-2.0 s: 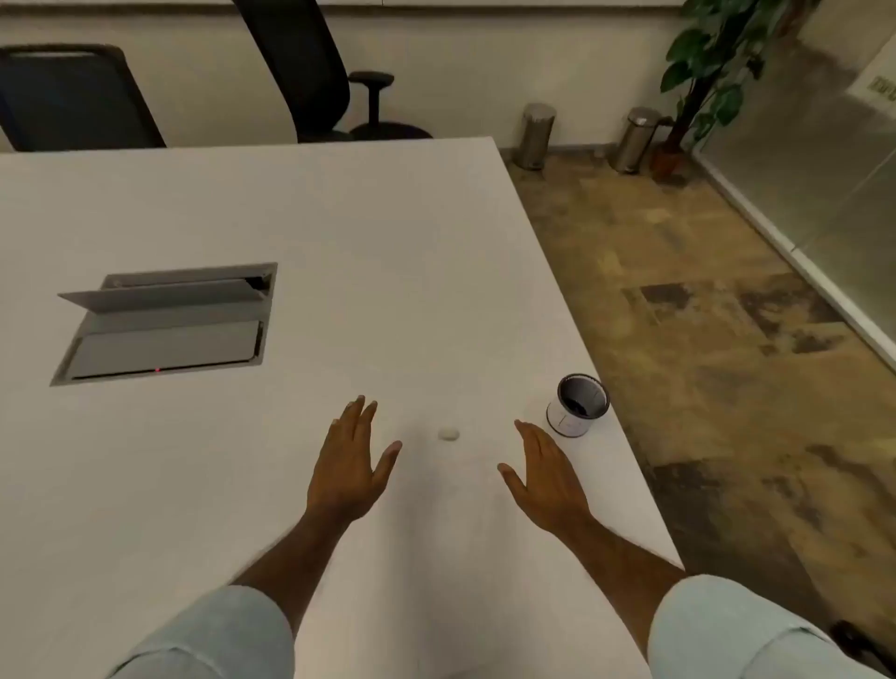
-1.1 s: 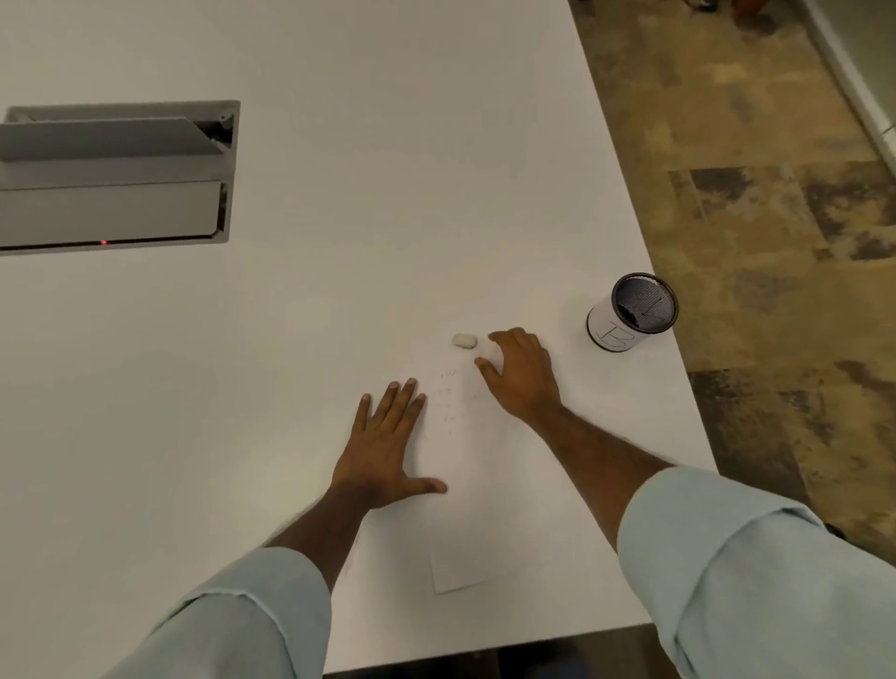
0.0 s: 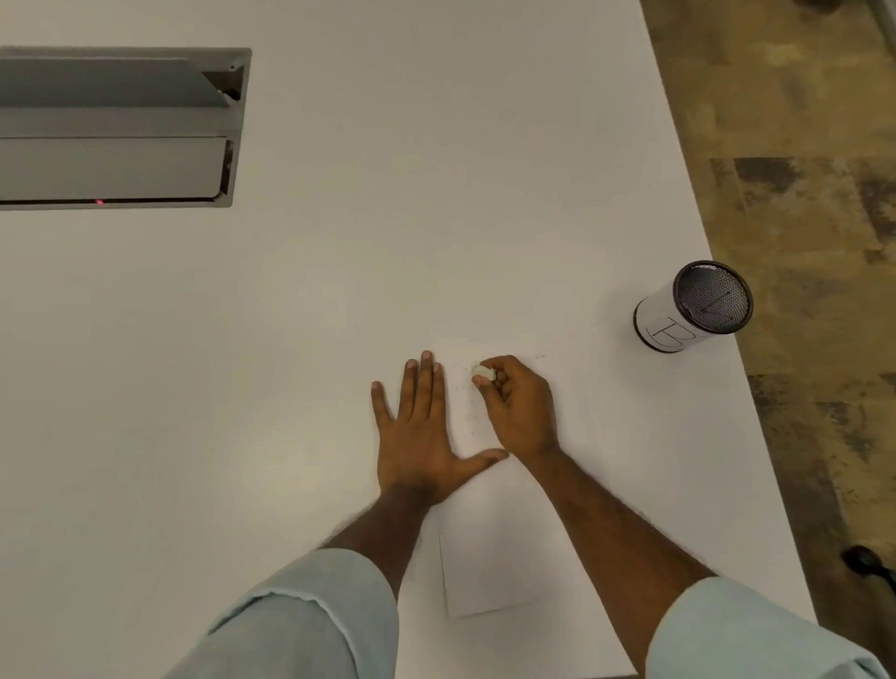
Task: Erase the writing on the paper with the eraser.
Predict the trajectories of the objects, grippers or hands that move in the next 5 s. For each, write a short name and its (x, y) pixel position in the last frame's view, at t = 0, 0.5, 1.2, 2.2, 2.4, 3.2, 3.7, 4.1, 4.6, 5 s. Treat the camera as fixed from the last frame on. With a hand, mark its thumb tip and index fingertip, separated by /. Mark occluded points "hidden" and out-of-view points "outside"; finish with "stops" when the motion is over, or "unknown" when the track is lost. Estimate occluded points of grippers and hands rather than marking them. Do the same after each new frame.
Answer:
small white eraser: (483, 372) (460, 379) (457, 370) (470, 377) (493, 361) (476, 374) (518, 360) (509, 362) (479, 366) (473, 363)
left hand: (503, 443)/(433, 363) (503, 443)/(436, 366) (502, 442)/(434, 368) (504, 441)/(434, 367) (505, 443)/(433, 367) (505, 444)/(433, 368) (504, 445)/(434, 367) (503, 446)/(453, 369) (505, 445)/(438, 368) (504, 445)/(439, 368)
right hand: (479, 375)/(479, 369) (460, 374)/(458, 375) (453, 367)/(457, 372) (467, 373)/(470, 381) (489, 360)/(491, 368) (473, 374)/(476, 388) (514, 356)/(521, 373) (505, 357)/(511, 375) (476, 362)/(479, 374) (470, 361)/(476, 361)

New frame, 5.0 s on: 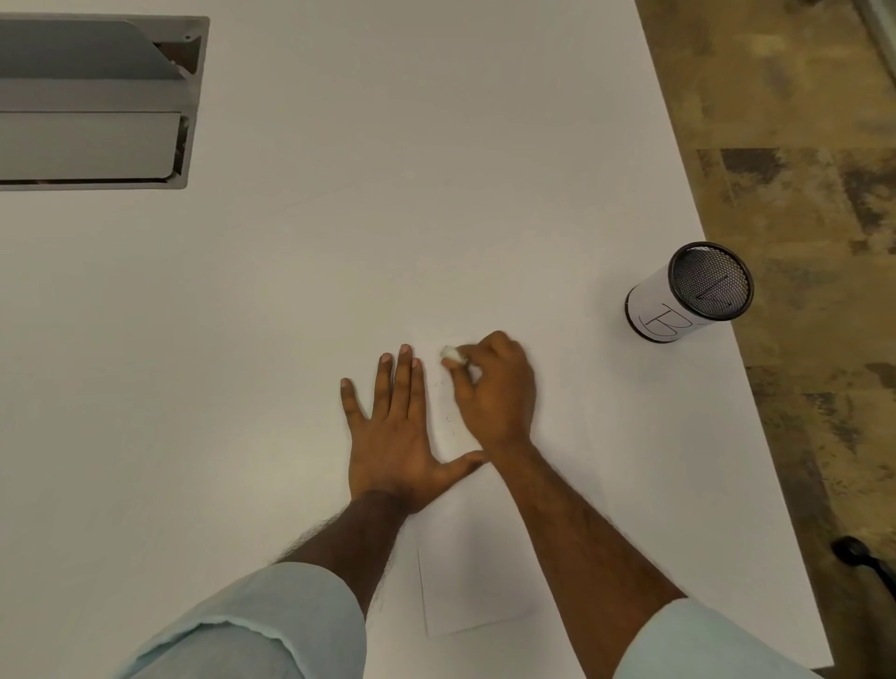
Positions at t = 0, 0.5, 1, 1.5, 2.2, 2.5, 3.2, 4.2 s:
small white eraser: (452, 356) (472, 342) (504, 340) (499, 345) (537, 331) (480, 368) (531, 332) (535, 335)
right hand: (450, 353)/(457, 353) (469, 337)/(478, 345) (502, 338)/(505, 342) (496, 346)/(500, 353) (537, 331)/(543, 349) (480, 372)/(482, 373) (532, 329)/(538, 347) (532, 342)/(533, 325)

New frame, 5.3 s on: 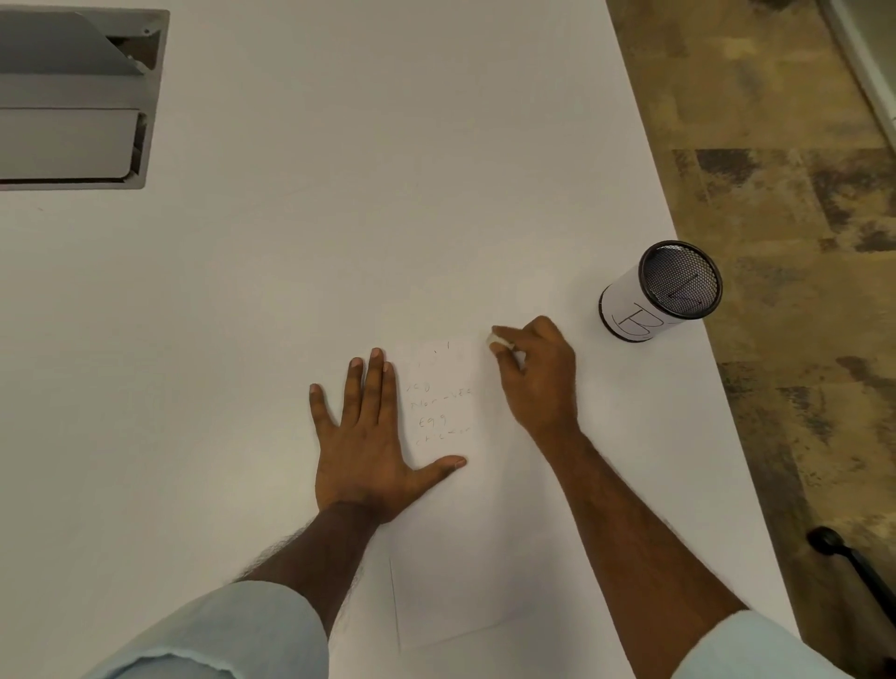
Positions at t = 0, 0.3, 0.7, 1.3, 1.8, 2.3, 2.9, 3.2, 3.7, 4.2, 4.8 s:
small white eraser: (498, 340) (499, 337) (497, 339) (474, 333) (473, 351) (474, 367) (413, 376) (417, 365) (414, 368) (412, 351) (420, 376)
right hand: (496, 343)/(495, 328) (498, 340)/(497, 326) (496, 340)/(496, 335) (470, 331)/(473, 328) (469, 350)/(477, 350) (471, 366)/(478, 364) (411, 373)/(414, 367) (415, 365)/(420, 359) (409, 366)/(412, 360) (409, 350)/(412, 347) (418, 374)/(418, 367)

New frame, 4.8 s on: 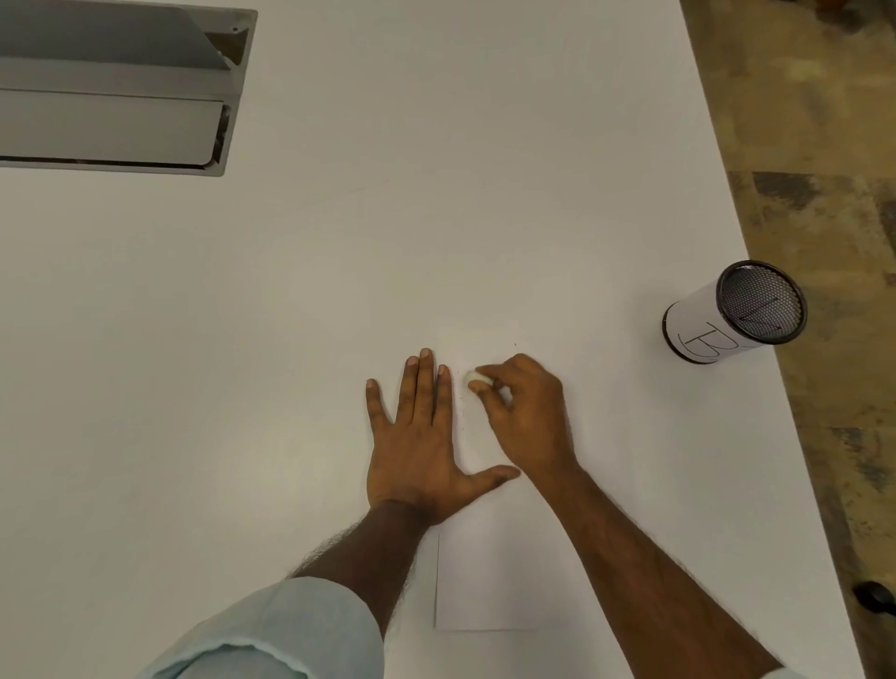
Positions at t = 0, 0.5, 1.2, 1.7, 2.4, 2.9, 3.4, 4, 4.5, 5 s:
small white eraser: (477, 378) (470, 356) (486, 347) (483, 374) (503, 375) (513, 367) (514, 378) (504, 384) (525, 361) (506, 362)
right hand: (475, 376)/(475, 369) (467, 353)/(468, 350) (483, 344)/(488, 342) (481, 370)/(483, 367) (502, 372)/(503, 368) (510, 367)/(511, 361) (513, 377)/(514, 373) (500, 384)/(505, 378) (525, 361)/(530, 361) (503, 364)/(505, 362)

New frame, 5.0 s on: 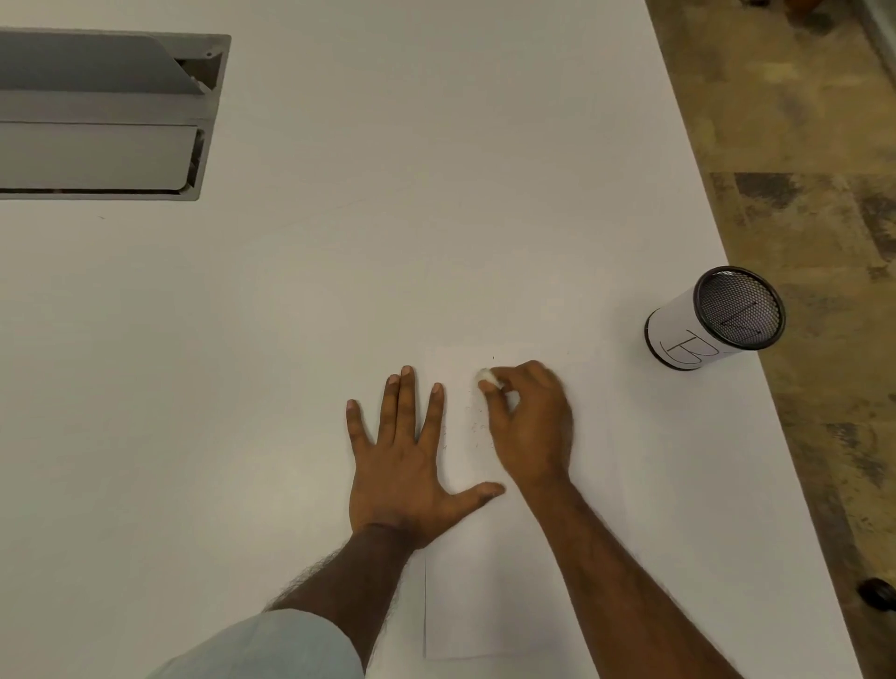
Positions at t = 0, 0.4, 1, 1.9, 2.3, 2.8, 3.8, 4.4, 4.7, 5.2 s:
small white eraser: (489, 378) (506, 352) (461, 376) (478, 371) (462, 383) (472, 374) (492, 385) (500, 384) (509, 381) (470, 391)
right hand: (486, 379)/(488, 377) (503, 353)/(509, 350) (459, 378)/(461, 375) (477, 372)/(483, 370) (461, 384)/(463, 382) (470, 376)/(474, 374) (490, 387)/(493, 387) (497, 384)/(501, 378) (505, 380)/(511, 375) (470, 392)/(473, 381)

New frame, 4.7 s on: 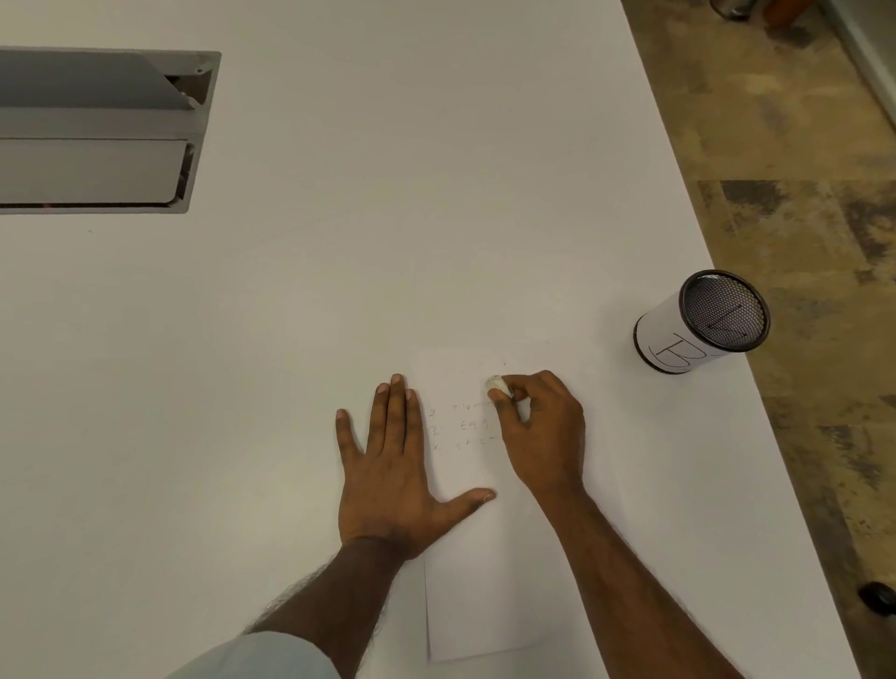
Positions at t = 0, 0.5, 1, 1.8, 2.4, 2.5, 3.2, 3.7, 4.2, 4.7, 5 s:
small white eraser: (498, 386) (459, 398) (439, 407) (441, 416) (443, 390) (438, 414) (437, 413) (475, 398) (493, 388) (487, 405) (479, 410)
right hand: (494, 386)/(500, 381) (459, 399)/(462, 387) (438, 404)/(439, 393) (437, 412)/(437, 401) (441, 387)/(443, 379) (435, 410)/(435, 399) (432, 411)/(432, 400) (472, 399)/(473, 389) (490, 388)/(491, 381) (486, 403)/(486, 396) (477, 408)/(475, 402)

